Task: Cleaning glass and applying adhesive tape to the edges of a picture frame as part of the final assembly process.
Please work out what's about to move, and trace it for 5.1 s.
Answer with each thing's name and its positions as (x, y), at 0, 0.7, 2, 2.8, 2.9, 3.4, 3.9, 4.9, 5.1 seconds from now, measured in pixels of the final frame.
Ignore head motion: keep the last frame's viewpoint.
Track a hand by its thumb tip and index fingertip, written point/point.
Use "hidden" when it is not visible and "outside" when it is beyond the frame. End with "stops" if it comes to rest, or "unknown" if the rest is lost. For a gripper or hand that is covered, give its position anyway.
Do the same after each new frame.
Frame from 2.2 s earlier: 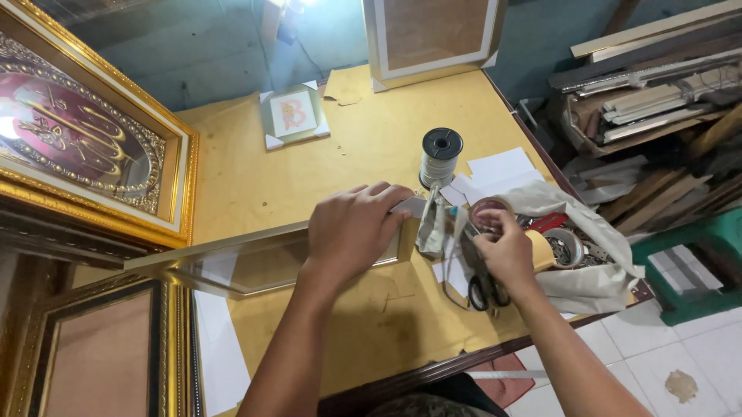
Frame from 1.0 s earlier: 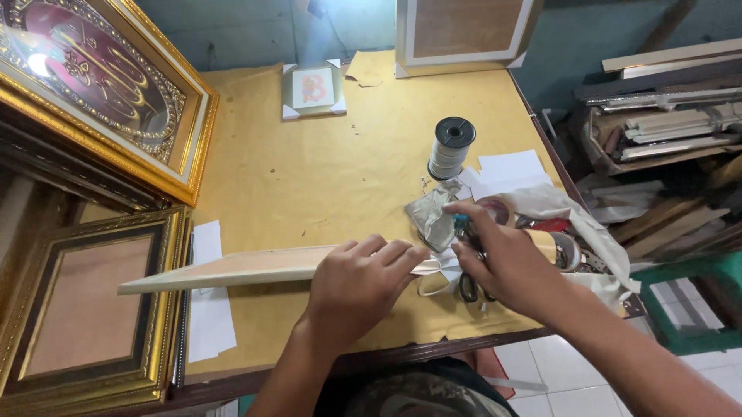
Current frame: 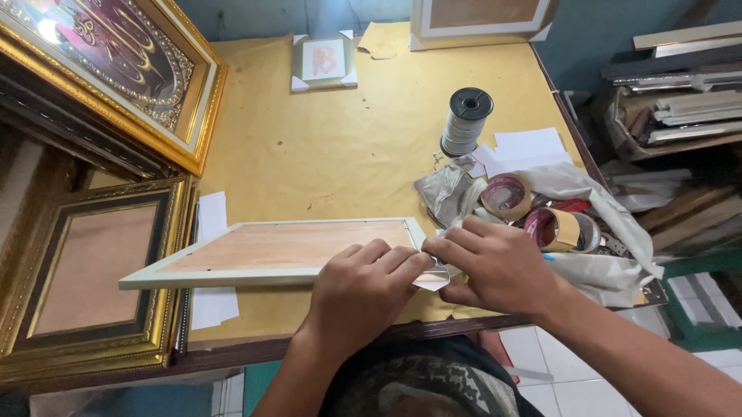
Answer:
champagne-gold picture frame: (296, 251) (290, 251) (246, 166) (253, 147) (254, 146) (251, 141) (250, 137) (246, 144) (245, 142)
blue metal stapler: (438, 257) (443, 258) (411, 185) (443, 137) (442, 133) (427, 126) (430, 143) (410, 169) (411, 157)
white paper corner protector: (431, 280) (427, 283) (387, 161) (384, 150) (383, 148) (386, 148) (382, 140) stops
left hand: (411, 270)/(422, 264) (403, 284)/(415, 268) (366, 159)/(372, 143) (362, 148)/(356, 139) (362, 145)/(356, 136) (365, 142)/(357, 137) (355, 132)/(357, 132) (357, 141)/(362, 125) (354, 139)/(360, 125)
right hand: (437, 277)/(428, 247) (428, 283)/(429, 253) (371, 188)/(385, 186) (401, 147)/(396, 141) (400, 144)/(396, 141) (397, 144)/(402, 143) (395, 149)/(405, 149) (387, 158)/(379, 137) (382, 153)/(379, 132)

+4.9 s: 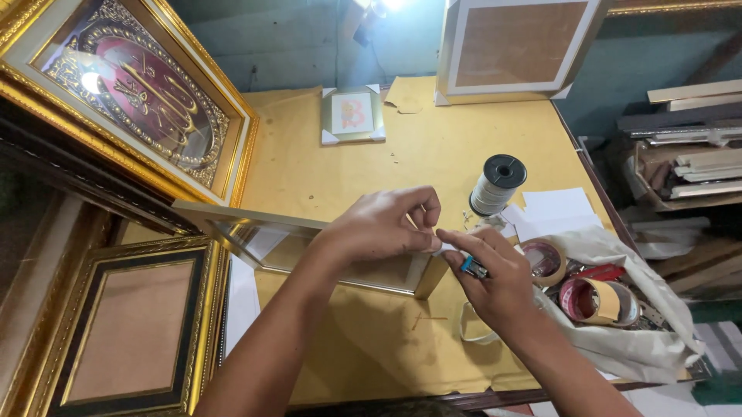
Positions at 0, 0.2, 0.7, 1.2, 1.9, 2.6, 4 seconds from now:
champagne-gold picture frame: (319, 248) (320, 248) (322, 250) (318, 255) (312, 269) (315, 283) (313, 289)
blue metal stapler: (474, 268) (477, 258) (481, 256) (487, 243) (452, 270) (451, 297) (483, 311)
white paper corner protector: (448, 246) (450, 244) (447, 248) (449, 261) (449, 290) (450, 313) (448, 321)
left hand: (430, 249)/(431, 229) (428, 249)/(430, 231) (441, 250)/(442, 233) (442, 261)/(441, 241) (442, 290)/(436, 277) (442, 313)/(436, 302) (439, 320)/(432, 310)
right hand: (449, 253)/(443, 234) (446, 251)/(444, 231) (450, 255)/(451, 240) (463, 281)/(467, 221) (438, 295)/(432, 259) (440, 319)/(431, 284) (450, 329)/(444, 290)

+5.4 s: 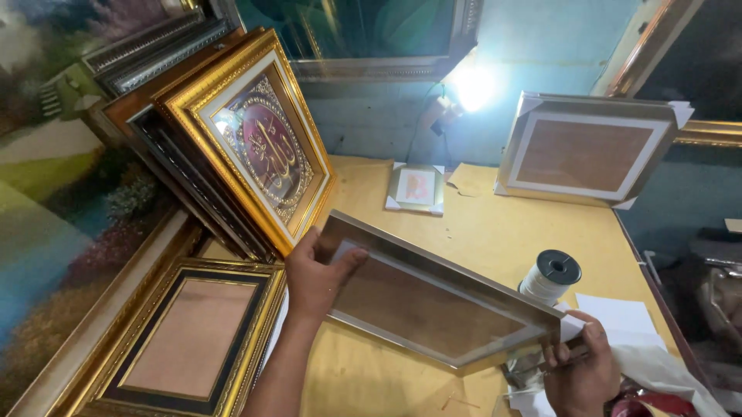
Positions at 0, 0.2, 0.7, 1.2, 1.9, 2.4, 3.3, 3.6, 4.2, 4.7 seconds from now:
champagne-gold picture frame: (429, 301) (425, 289) (394, 273) (399, 264) (423, 261) (415, 262) (404, 269) (399, 269) (392, 268) (392, 261)
blue metal stapler: hidden hidden (581, 356) (609, 328) (590, 306) (597, 351) (635, 378) (597, 320) (537, 280) (533, 273)
white paper corner protector: (570, 328) (565, 329) (464, 332) (481, 329) (519, 326) (513, 326) (486, 343) (478, 344) hidden hidden
white paper corner protector: hidden hidden hidden hidden hidden hidden (603, 342) (550, 282) (496, 250) (493, 240)
left hand: (367, 249)/(339, 254) (414, 231)/(363, 240) (467, 261)/(441, 228) (465, 254)/(442, 232) (475, 257)/(436, 239) (474, 257)/(437, 238) (467, 268)/(447, 239) (467, 264)/(449, 239) (479, 281)/(483, 245) (487, 244)/(480, 234)
right hand: (592, 329)/(572, 319) (583, 333)/(569, 313) (563, 337)/(551, 326) (591, 322)/(591, 314) (588, 317)/(585, 316) (580, 347)/(585, 347) (597, 358)/(612, 350) (561, 293)/(560, 275) (498, 263)/(515, 256) (494, 254)/(512, 248)

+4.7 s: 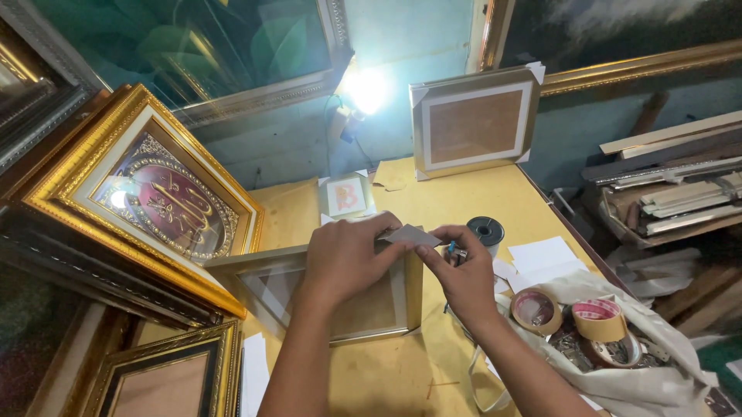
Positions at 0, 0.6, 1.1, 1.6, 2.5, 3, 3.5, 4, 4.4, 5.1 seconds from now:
champagne-gold picture frame: (325, 290) (320, 289) (319, 290) (319, 289) (312, 302) (298, 329) (309, 398) outside outside outside
blue metal stapler: (456, 253) (437, 292) (429, 286) (445, 264) (443, 338) (470, 416) (476, 364) outside outside outside
white paper corner protector: (412, 236) (408, 231) (407, 232) (407, 233) (412, 250) (425, 285) (447, 379) outside outside outside
left hand: (404, 244)/(398, 235) (403, 234)/(390, 234) (405, 236)/(387, 234) (404, 238)/(394, 234) (401, 254)/(407, 246) (418, 292)/(407, 281) (430, 393)/(430, 366) outside outside outside
right hand: (418, 248)/(432, 236) (425, 276)/(425, 246) (415, 275)/(427, 234) (420, 250)/(424, 232) (431, 292)/(438, 280) (458, 353)/(465, 343) (450, 393)/(455, 330) outside outside outside/(452, 416)

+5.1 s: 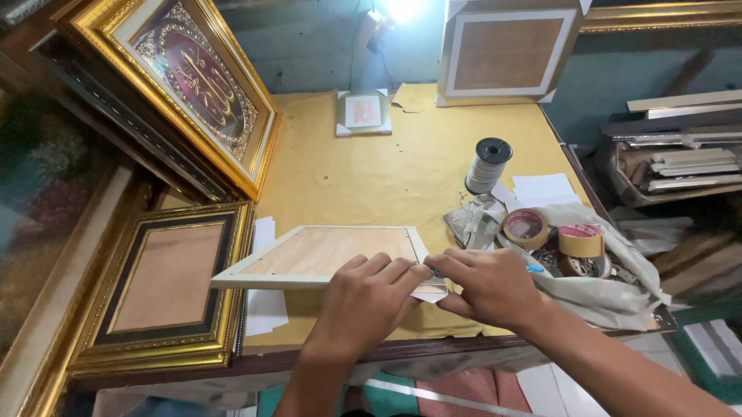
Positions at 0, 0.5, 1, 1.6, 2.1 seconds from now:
champagne-gold picture frame: (328, 256) (318, 236) (317, 243) stops
blue metal stapler: (452, 269) (441, 244) (454, 265) (450, 253) (449, 270)
white paper corner protector: (429, 294) (414, 278) (411, 289) stops
left hand: (417, 295)/(424, 272) (403, 275)/(410, 260) (403, 294)/(411, 267) (399, 282)/(410, 266) (398, 287)/(409, 266)
right hand: (432, 299)/(430, 264) (439, 276)/(416, 236) (432, 266)/(428, 267) (425, 264)/(438, 257) (424, 270)/(430, 268)

